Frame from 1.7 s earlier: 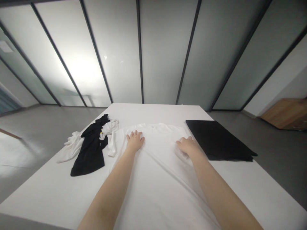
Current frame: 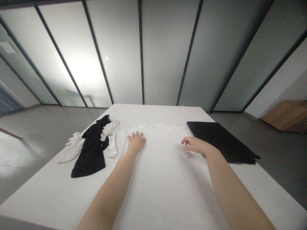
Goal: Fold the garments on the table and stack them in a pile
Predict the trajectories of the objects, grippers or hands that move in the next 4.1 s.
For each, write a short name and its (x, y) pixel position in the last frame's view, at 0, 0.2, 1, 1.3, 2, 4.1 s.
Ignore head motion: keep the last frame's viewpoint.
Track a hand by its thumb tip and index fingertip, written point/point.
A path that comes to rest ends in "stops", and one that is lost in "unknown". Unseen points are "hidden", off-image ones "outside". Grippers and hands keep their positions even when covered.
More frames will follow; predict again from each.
white T-shirt: (161, 174) (160, 174) (161, 174) (161, 175) (162, 171) (154, 172)
left hand: (144, 139)/(143, 134) (144, 139)/(142, 134) (144, 139)/(142, 134) (144, 139)/(139, 134) (158, 139)/(154, 132) (119, 129)/(112, 126)
right hand: (186, 150)/(181, 145) (190, 157)/(185, 154) (176, 144)/(177, 137) (178, 141)/(183, 136) (171, 140)/(174, 134) (171, 136)/(167, 136)

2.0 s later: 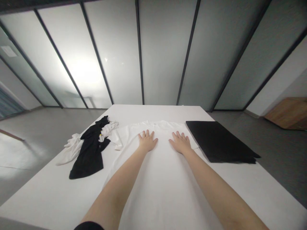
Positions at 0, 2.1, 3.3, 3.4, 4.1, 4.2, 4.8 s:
white T-shirt: (161, 171) (153, 172) stops
left hand: (157, 139)/(153, 132) (117, 129)/(111, 127) (132, 141)/(132, 135) (132, 141)/(132, 135) (128, 138)/(131, 133) (131, 139)/(133, 134) (128, 138)/(126, 136)
right hand: (170, 140)/(173, 133) (169, 136)/(166, 136) (138, 142)/(135, 139) (137, 141)/(135, 137) (137, 139)/(138, 133) (136, 143)/(138, 135) (175, 137)/(174, 135)

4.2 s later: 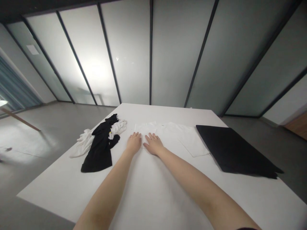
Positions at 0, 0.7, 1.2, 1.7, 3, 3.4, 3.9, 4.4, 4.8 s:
white T-shirt: (159, 172) (161, 172) (160, 172) (159, 164) (158, 162) stops
left hand: (139, 139)/(141, 134) (137, 138)/(134, 136) (135, 139)/(136, 134) unknown
right hand: (144, 143)/(146, 135) (184, 141)/(183, 138) (183, 149)/(185, 141) (176, 141)/(179, 135) (181, 143)/(177, 141) (182, 143)/(178, 141) (179, 144)/(176, 142) stops

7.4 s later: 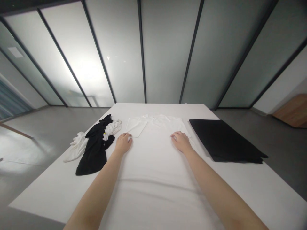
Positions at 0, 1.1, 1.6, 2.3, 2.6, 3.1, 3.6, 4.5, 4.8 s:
white T-shirt: (152, 159) (152, 159) (152, 158) (152, 154) (153, 151) stops
left hand: (130, 139)/(131, 137) (130, 139)/(131, 137) (130, 139)/(131, 137) (131, 135)/(132, 133) (130, 133)/(132, 131) (123, 134)/(125, 135) (132, 135)/(132, 134) (134, 145)/(134, 141) (150, 144)/(149, 138)
right hand: (173, 138)/(171, 137) (173, 138)/(171, 137) (173, 138)/(171, 137) (172, 136)/(170, 134) (173, 131)/(171, 130) (184, 131)/(182, 130) (174, 129)/(173, 129) (178, 141)/(175, 137) (159, 147)/(160, 139)

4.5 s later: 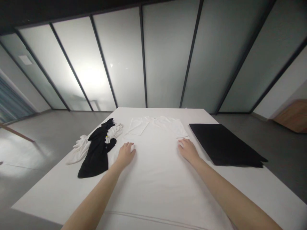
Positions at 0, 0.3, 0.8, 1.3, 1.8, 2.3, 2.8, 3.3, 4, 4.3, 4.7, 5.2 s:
white T-shirt: (156, 155) (155, 155) (154, 155) (154, 156) (155, 156) (155, 156) (154, 157) (153, 158) (148, 157) (146, 157) stops
left hand: (135, 149)/(136, 144) (151, 148)/(150, 141) (126, 151)/(127, 146) (154, 169)/(155, 158) (147, 136)/(148, 133) (149, 143)/(148, 138) (162, 146)/(162, 141) (187, 147)/(187, 140) (179, 136)/(180, 134) (162, 128)/(160, 127) (160, 131)/(156, 129) (155, 133)/(154, 128)
right hand: (178, 145)/(176, 141) (160, 150)/(161, 143) (182, 154)/(181, 147) (180, 168)/(176, 159) (196, 151)/(196, 148) (195, 154)/(196, 150) (186, 165)/(183, 153) (183, 174)/(177, 163) (185, 181)/(175, 169) (182, 191)/(168, 162) (177, 205)/(159, 181) (166, 221)/(152, 199)

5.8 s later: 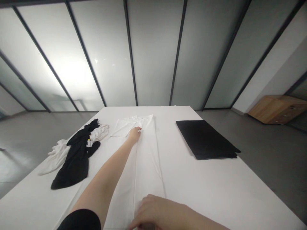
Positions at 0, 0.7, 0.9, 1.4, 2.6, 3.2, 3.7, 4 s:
white T-shirt: (131, 158) (126, 153) (125, 149) (126, 149) (124, 146) (125, 143) stops
left hand: (139, 132)/(142, 129) (156, 142)/(153, 135) (155, 137)/(152, 131) (154, 136)/(151, 130) (152, 136)/(152, 135) (154, 140)/(149, 133) (152, 135)/(148, 130) (151, 140)/(150, 138)
right hand: outside (147, 203)/(143, 174) (146, 209)/(144, 186) (142, 205)/(140, 206) (145, 202)/(139, 181) (147, 193)/(141, 176) (148, 185)/(144, 173) (148, 181)/(150, 183)

